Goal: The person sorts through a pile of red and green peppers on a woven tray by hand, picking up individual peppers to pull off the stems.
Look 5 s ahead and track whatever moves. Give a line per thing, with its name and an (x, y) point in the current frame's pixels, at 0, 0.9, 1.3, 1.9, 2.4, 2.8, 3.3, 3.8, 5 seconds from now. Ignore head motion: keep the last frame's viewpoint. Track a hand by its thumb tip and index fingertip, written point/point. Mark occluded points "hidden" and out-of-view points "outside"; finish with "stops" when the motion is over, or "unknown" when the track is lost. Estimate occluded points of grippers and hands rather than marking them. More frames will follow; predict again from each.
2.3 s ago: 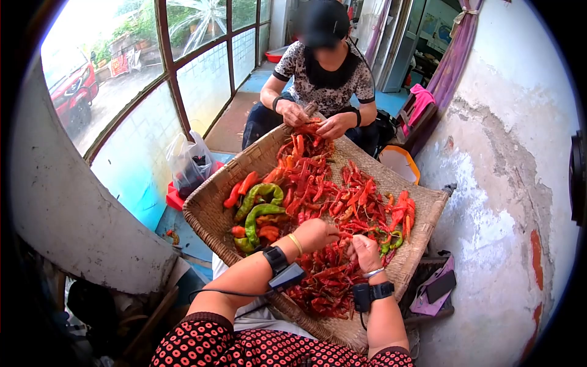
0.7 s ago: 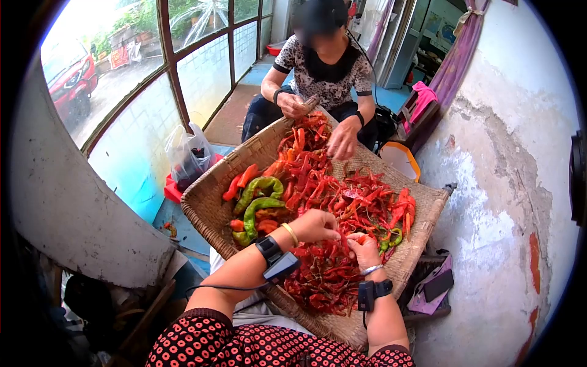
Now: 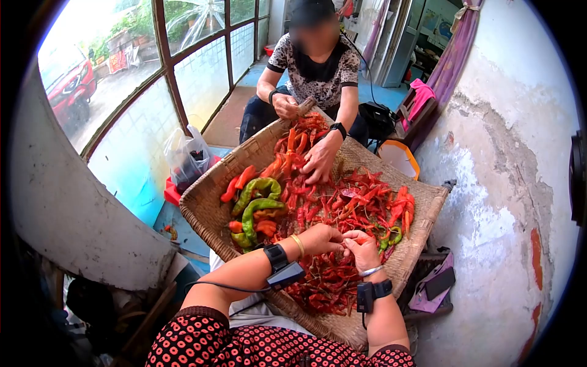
left hand: (339, 247)/(340, 241) (332, 283)/(343, 275) (333, 278)/(347, 275) (335, 245)/(337, 236) (342, 243)/(340, 231) (342, 228)/(346, 218) (330, 219)/(331, 208) (332, 246)/(335, 241) (341, 238)/(340, 236)
right hand: (347, 236)/(344, 233) (350, 255)/(357, 247) (348, 257)/(355, 252) (369, 230)/(369, 231) (367, 229)/(367, 226) (348, 237)/(349, 230) (338, 247)/(338, 237) (341, 244)/(343, 243) (340, 243)/(345, 242)

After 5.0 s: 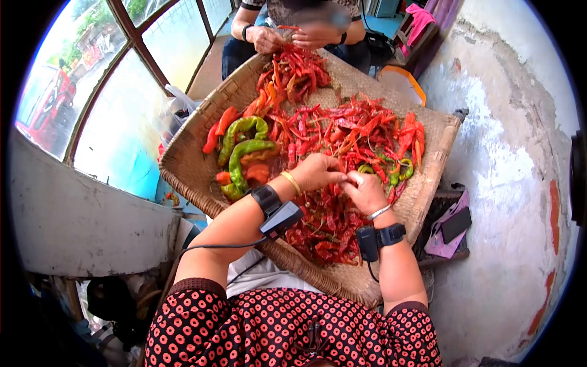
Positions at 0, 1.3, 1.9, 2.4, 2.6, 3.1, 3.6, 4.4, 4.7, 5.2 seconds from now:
short red chili pepper: hidden hidden hidden (373, 160) (394, 156) (370, 176) (342, 145) hidden hidden hidden
left hand: (343, 176)/(342, 173) (343, 170)/(348, 146) (314, 134)/(310, 119) (337, 218)/(356, 206) (340, 212)/(345, 205) (361, 182)/(361, 169) (336, 153)/(334, 152) (351, 184)/(343, 189) (318, 126)/(318, 122) (337, 202)/(348, 195)
right hand: (342, 182)/(348, 180) (356, 173)/(361, 174) (357, 168)/(357, 152) (372, 160)/(378, 158) (388, 154)/(391, 153) (367, 179)/(372, 179) (370, 181)/(369, 185) (373, 180)/(369, 178) (365, 209)/(368, 200) (377, 202)/(375, 197)

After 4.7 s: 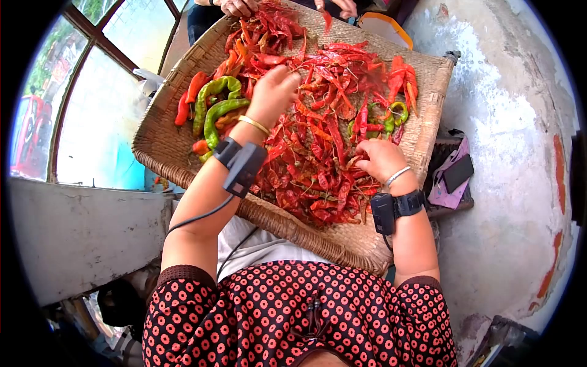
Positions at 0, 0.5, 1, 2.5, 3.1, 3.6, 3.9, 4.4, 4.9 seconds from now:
curved red chili pepper: hidden hidden hidden hidden hidden (354, 136) (380, 118) (341, 144) hidden
left hand: (295, 72)/(294, 69) (329, 155)/(340, 146) (338, 145)/(342, 139) (341, 153)/(340, 149) (319, 93)/(320, 89) (336, 142)/(342, 130) (319, 103)/(319, 98) (339, 150)/(342, 138) (294, 73)/(275, 62)
right hand: (360, 160)/(362, 150) (372, 151)/(370, 146) (405, 119)/(410, 110) (358, 130)/(357, 122) (358, 146)/(370, 141) (353, 141)/(353, 143) (375, 122)/(369, 125) (341, 151)/(342, 149) (354, 145)/(355, 139)

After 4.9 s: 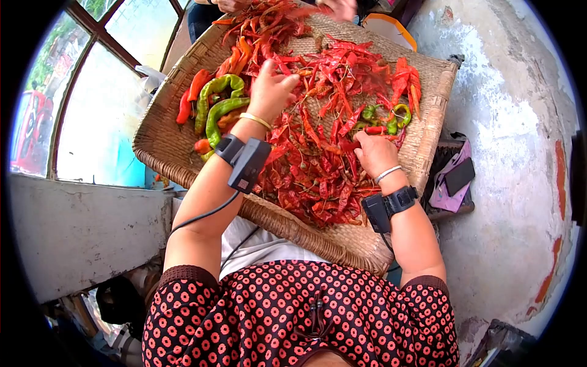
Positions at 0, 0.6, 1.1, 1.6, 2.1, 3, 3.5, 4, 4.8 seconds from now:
bright red chili pepper: hidden hidden (333, 147) (337, 125) hidden hidden hidden hidden hidden
left hand: (298, 73)/(280, 61) (327, 105)/(324, 99) (320, 154)/(324, 143) (340, 124)/(338, 126) (335, 141)/(341, 125) (330, 139)/(334, 128) (345, 199)/(354, 197) (335, 172)/(345, 161) (331, 156)/(335, 148)
right hand: (357, 147)/(359, 140) (358, 134)/(361, 127) (359, 160)/(364, 159) (349, 147)/(352, 144) (345, 151)/(352, 146) (372, 143)/(375, 127) (380, 139)/(384, 136) (375, 180)/(383, 174) (358, 176)/(360, 167)

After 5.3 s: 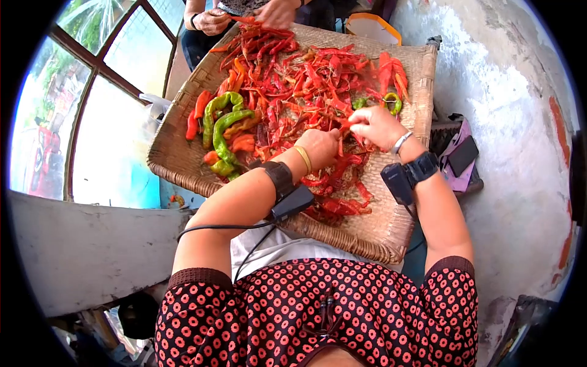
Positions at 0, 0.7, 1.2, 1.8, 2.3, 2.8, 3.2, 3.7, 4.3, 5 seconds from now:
left hand: (332, 153)/(333, 149) (326, 157)/(331, 153) (289, 77)/(284, 72) (325, 119)/(320, 124) (318, 149)/(298, 144) (314, 161)/(311, 156) (303, 114)/(301, 107) (331, 159)/(335, 153) (333, 153)/(336, 144) (318, 118)/(318, 112)
right hand: (351, 127)/(350, 126) (357, 117)/(355, 116) (353, 117)/(352, 117) (335, 129)/(335, 133) (322, 195)/(335, 179) (356, 160)/(355, 154) (353, 163)/(353, 154) (344, 162)/(342, 158) (350, 135)/(348, 139) (344, 174)/(344, 166)

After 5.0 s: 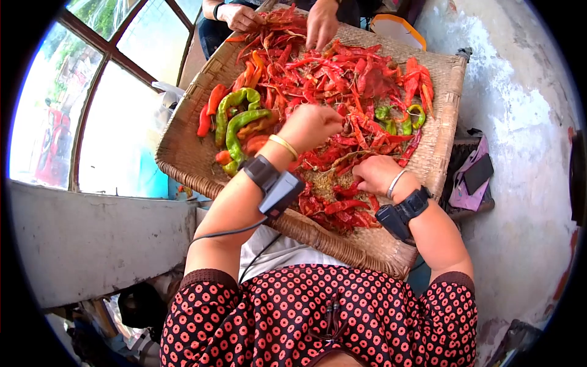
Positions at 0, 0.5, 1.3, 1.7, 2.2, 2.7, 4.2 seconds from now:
left hand: (340, 126)/(339, 119) (355, 174)/(351, 169) (337, 143)/(345, 130) (334, 159)/(339, 156) (335, 147)/(339, 140) (351, 134)/(350, 125) (343, 128)/(343, 124)
right hand: (360, 186)/(361, 177) (365, 144)/(361, 141) (366, 186)/(364, 179) (366, 177)/(362, 163) (367, 116)/(368, 114) (357, 135)/(357, 130) (356, 120)/(352, 119)

